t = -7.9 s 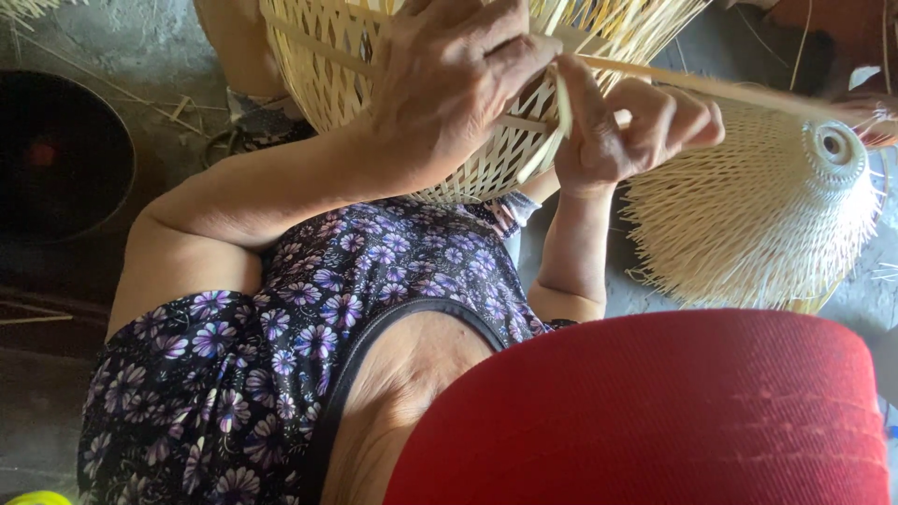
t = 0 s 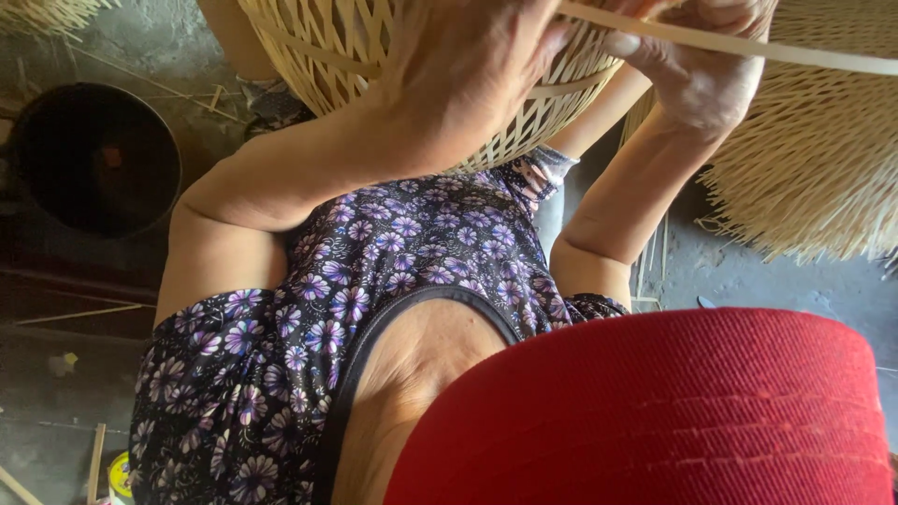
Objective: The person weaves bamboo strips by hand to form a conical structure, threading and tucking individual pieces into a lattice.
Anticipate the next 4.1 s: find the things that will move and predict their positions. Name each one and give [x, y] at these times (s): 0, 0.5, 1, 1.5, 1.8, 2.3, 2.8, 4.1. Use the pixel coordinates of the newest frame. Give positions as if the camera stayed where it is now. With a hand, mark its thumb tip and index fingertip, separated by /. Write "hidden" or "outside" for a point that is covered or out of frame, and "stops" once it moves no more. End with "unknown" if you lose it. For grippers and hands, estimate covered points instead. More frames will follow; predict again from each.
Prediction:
open-lattice woven bamboo basket: [407, 56] [397, 56] [417, 56] [364, 56] [384, 53] [416, 63] [405, 66] [391, 69]
long thin bamboo strip: [730, 45] [740, 37] [761, 32] [712, 25] [747, 56] [717, 69] [698, 88] [730, 22]
right hand: [620, 46]/[665, 38] [617, 46]/[647, 22] [634, 19]/[663, 5] [531, 20]/outside [561, 34]/[593, 13] [556, 31]/outside [513, 31]/outside [514, 40]/[539, 32]

